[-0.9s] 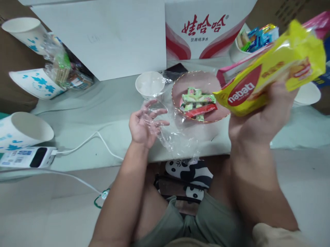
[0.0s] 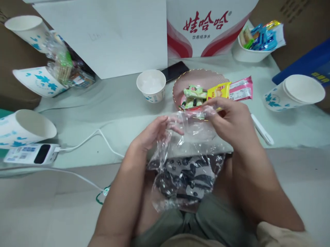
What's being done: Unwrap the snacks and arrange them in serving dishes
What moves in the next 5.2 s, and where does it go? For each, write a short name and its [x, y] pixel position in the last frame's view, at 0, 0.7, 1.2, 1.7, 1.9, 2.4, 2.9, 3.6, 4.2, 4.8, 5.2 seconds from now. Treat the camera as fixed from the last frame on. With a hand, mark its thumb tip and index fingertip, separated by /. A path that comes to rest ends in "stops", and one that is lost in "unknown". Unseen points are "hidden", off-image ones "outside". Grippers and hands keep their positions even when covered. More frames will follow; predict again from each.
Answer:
clear plastic wrap sheet: [186, 158] [193, 131] [192, 138] [200, 133] [204, 133] [207, 132] [192, 136] [204, 123] [193, 119] [188, 137] [191, 138]
left hand: [171, 114]/[180, 122] [160, 105]/[160, 114] [173, 114]/[170, 118] [168, 105]/[164, 109] [173, 120]/[168, 115] [157, 102]/[161, 114] [171, 129]/[174, 111] [190, 140]/[177, 100] [184, 135]/[187, 119] [176, 136]/[170, 140] [190, 136]/[183, 137]
right hand: [205, 110]/[204, 108] [233, 96]/[230, 106] [250, 100]/[242, 110] [236, 118]/[245, 112] [240, 113]/[246, 114] [269, 112]/[252, 125] [249, 123]/[251, 108] [210, 119]/[209, 124] [197, 141]/[196, 120] [204, 147]/[201, 152] [200, 131]/[201, 119]

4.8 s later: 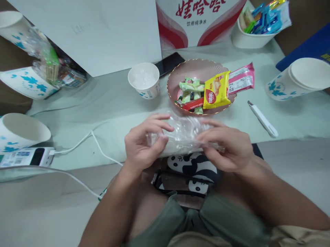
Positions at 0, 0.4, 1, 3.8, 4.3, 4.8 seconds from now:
clear plastic wrap sheet: [183, 134] [187, 135] [190, 136] hidden hidden hidden
clear plastic wrap of biscuit bundle: [74, 79] [74, 79] [74, 79] [63, 87] [77, 92] [173, 144]
bunch of small biscuit packets: [74, 79] [74, 79] [74, 79] [63, 87] [77, 92] [173, 144]
left hand: [168, 134]/[164, 139] [186, 132]/[179, 133] [165, 113]/[173, 129] [100, 117]/[93, 121] [87, 108]/[93, 110] [181, 158]/[181, 143]
right hand: [201, 144]/[197, 150] [196, 127]/[198, 113] [216, 123]/[204, 133] [77, 86]/[69, 80] [97, 89]/[93, 86] [217, 139]/[213, 149]

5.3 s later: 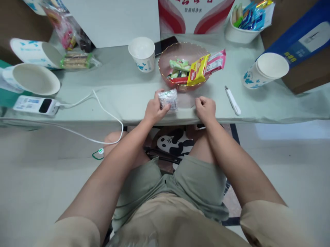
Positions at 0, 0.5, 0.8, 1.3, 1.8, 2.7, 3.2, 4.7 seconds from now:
white utility knife: [233, 101] [233, 101] [233, 101] [233, 101] [236, 93] [176, 111] hidden [218, 103]
left hand: [169, 106]/[165, 93] [171, 104]/[165, 94] [171, 105]/[166, 95] [169, 107]/[166, 97] [168, 102]/[165, 99] [170, 100]/[165, 101] [169, 99]/[165, 99] [163, 96]/[159, 98]
right hand: [196, 100]/[201, 108] [191, 101]/[191, 109] [191, 101]/[192, 110] [205, 101]/[205, 106] [231, 100]/[230, 101] [176, 118]/[173, 124] unknown

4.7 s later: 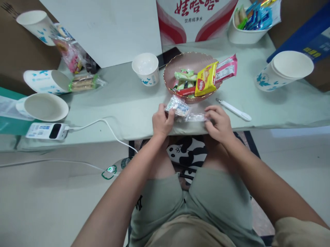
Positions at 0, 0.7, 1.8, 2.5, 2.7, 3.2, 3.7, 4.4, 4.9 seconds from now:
clear plastic wrap of biscuit bundle: [184, 110] [184, 111] [186, 111] [185, 112] [185, 111] [181, 113] [180, 116] [172, 104] [154, 97]
bunch of small biscuit packets: [178, 107] [180, 108] [181, 111] [180, 110] [180, 110] [179, 113] [179, 115] [174, 112] [161, 107]
left hand: [172, 108]/[168, 109] [173, 109]/[171, 110] [177, 109]/[167, 118] [174, 112]/[171, 113] [171, 111]/[170, 114] [149, 110]/[148, 111] [166, 115]/[165, 117] [163, 80]/[158, 91] unknown
right hand: [205, 121]/[204, 121] [202, 115]/[209, 122] [203, 114]/[209, 122] [202, 114]/[208, 122] [202, 114]/[208, 122] [214, 114]/[216, 118] [196, 124]/[192, 125] [179, 119]/[173, 103] [168, 117]/[163, 109]

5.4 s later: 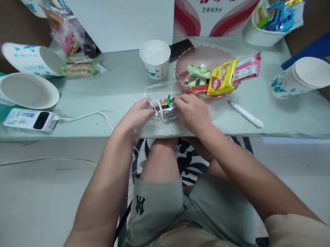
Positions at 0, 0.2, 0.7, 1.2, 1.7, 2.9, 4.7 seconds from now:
clear plastic wrap of biscuit bundle: [160, 99] [158, 101] [160, 100] [154, 97] [160, 98] [165, 90] [164, 125]
left hand: [155, 114]/[154, 109] [157, 116]/[154, 105] [157, 104]/[162, 96] [156, 98]/[145, 99] [161, 102]/[158, 109] [152, 67]/[157, 71] [142, 95]/[142, 105]
right hand: [177, 106]/[172, 107] [174, 114]/[167, 110] [167, 123]/[170, 99] [171, 120]/[166, 110] [173, 111]/[172, 101] [189, 101]/[168, 102] unknown

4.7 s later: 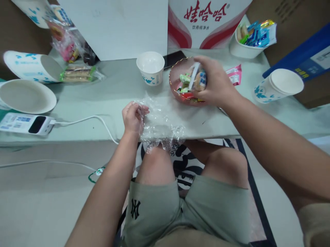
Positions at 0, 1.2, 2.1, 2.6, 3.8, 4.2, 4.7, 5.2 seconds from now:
clear plastic wrap of biscuit bundle: [160, 128] [161, 120] [181, 119] [184, 118] [179, 130] [175, 125] stops
left hand: [139, 100]/[139, 110] [138, 101]/[136, 109] [162, 111]/[153, 101] [158, 111]/[155, 104] [163, 116]/[157, 112] [150, 97]/[148, 101] [149, 102]/[147, 105] [133, 91]/[133, 98]

